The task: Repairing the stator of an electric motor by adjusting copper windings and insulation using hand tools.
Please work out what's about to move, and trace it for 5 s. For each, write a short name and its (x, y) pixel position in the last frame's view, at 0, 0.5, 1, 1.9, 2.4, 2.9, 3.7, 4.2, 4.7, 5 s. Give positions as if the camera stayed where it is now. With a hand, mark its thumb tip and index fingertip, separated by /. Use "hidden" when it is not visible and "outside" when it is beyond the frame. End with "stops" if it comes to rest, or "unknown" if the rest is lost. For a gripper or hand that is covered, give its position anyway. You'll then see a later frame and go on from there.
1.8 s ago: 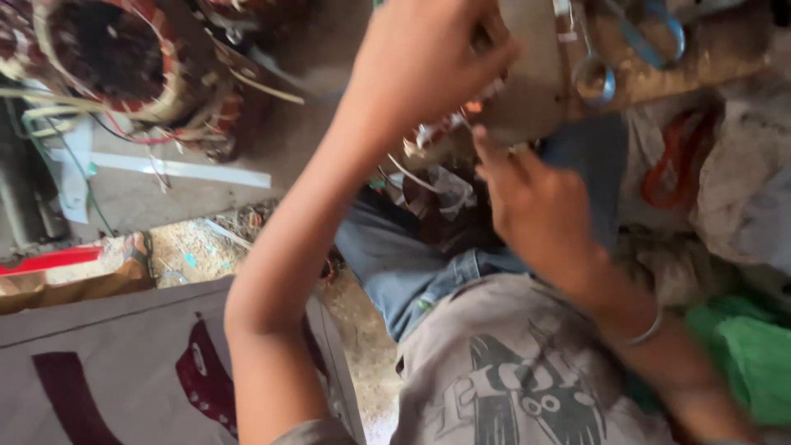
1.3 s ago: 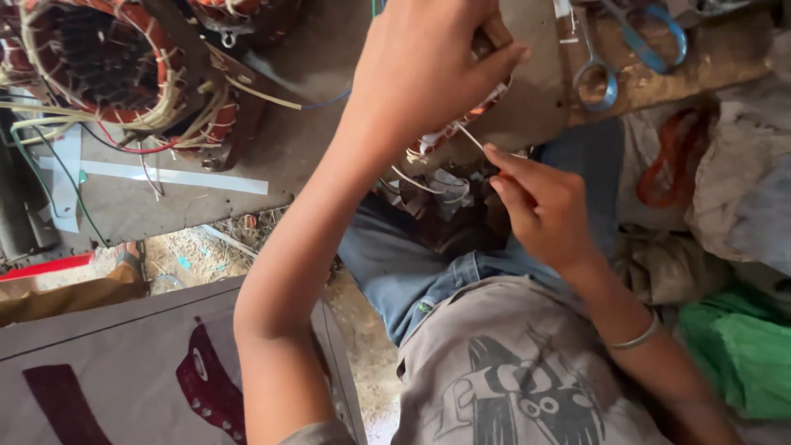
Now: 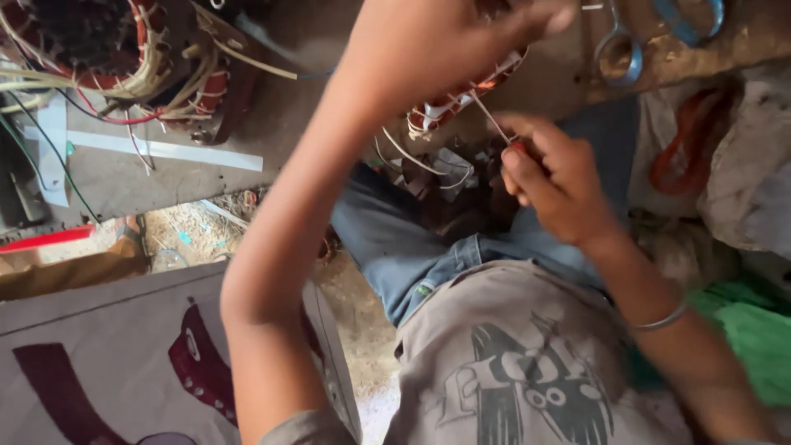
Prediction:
small copper-wound stator: (460, 62) (443, 58) (448, 57) (460, 58) (463, 55) (468, 61) (463, 52) (465, 57) (461, 53) (469, 51)
red-handled screwdriver: (509, 141) (466, 149) (494, 130) (498, 130) (499, 131) (503, 142) (508, 120) (509, 126) (508, 137) (507, 145)
left hand: (537, 13)/(510, 4) (414, 23)/(418, 14) (418, 42)/(399, 20) (449, 44)/(430, 18) (448, 41)/(432, 20) (450, 44)/(432, 21) (451, 39)/(441, 11) (451, 46)/(431, 20) (452, 39)/(438, 18) outside
right hand: (510, 156)/(497, 133) (471, 143)/(457, 110) (517, 151)/(487, 107) (506, 132)/(477, 102) (508, 131)/(478, 105) (515, 140)/(483, 111) (502, 116)/(484, 96) (506, 126)/(488, 103) (496, 141)/(479, 103) (501, 156)/(500, 119)

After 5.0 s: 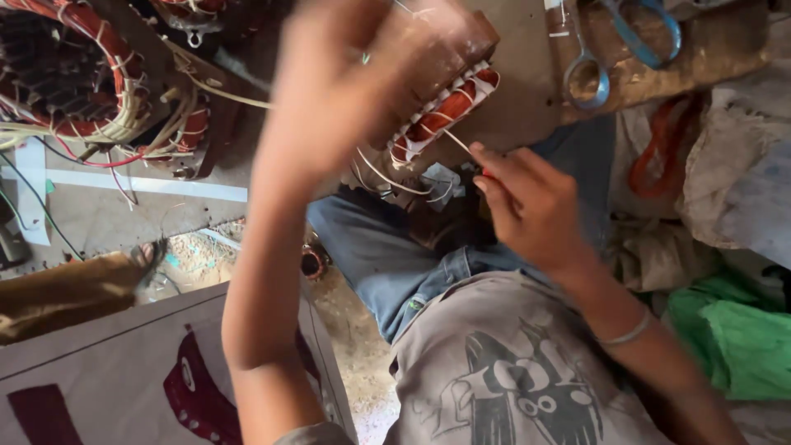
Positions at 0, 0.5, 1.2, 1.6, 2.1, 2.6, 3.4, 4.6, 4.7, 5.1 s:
small copper-wound stator: (435, 87) (440, 74) (432, 74) (436, 75) (410, 76) (414, 80) (416, 75) (409, 73) (408, 78) (411, 86)
red-handled screwdriver: (482, 168) (473, 152) (463, 166) (457, 146) (489, 181) (474, 169) (457, 166) (447, 166) (448, 170) (464, 188)
left hand: (411, 17)/(414, 12) (485, 51)/(458, 22) (481, 59)/(466, 19) (477, 65)/(468, 25) (451, 53)/(439, 15) (414, 122)/(382, 19) (419, 95)/(397, 31) (411, 90)/(367, 25) (410, 97)/(371, 41) (415, 103)/(382, 60)
right hand: (477, 179)/(473, 145) (477, 166)/(462, 138) (464, 173)/(440, 131) (444, 154)/(431, 134) (487, 200)/(482, 171) (466, 173)/(458, 147) (460, 179)/(445, 148) (439, 168)/(425, 135) (442, 180)/(429, 142) (475, 209)/(464, 178)

